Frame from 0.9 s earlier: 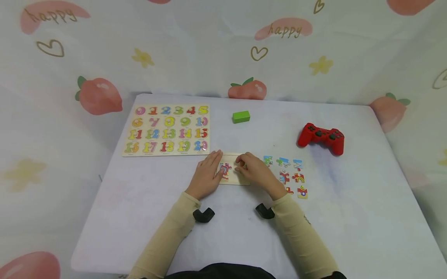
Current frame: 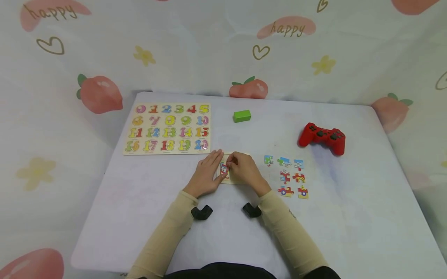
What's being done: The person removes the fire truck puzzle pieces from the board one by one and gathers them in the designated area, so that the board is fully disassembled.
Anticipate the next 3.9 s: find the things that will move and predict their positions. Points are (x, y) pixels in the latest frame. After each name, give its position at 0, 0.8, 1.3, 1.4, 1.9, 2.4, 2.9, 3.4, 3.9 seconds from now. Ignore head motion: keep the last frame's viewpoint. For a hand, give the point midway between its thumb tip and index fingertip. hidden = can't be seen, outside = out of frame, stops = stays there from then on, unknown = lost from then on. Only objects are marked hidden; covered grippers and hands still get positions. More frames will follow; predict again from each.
red and white fire truck cab puzzle piece: (225, 167) (226, 166) (261, 172) (265, 173) (268, 173) stops
right hand: (226, 164) (229, 163) (263, 168) (267, 169) (270, 171) (272, 170) (241, 170) (226, 176) (225, 173)

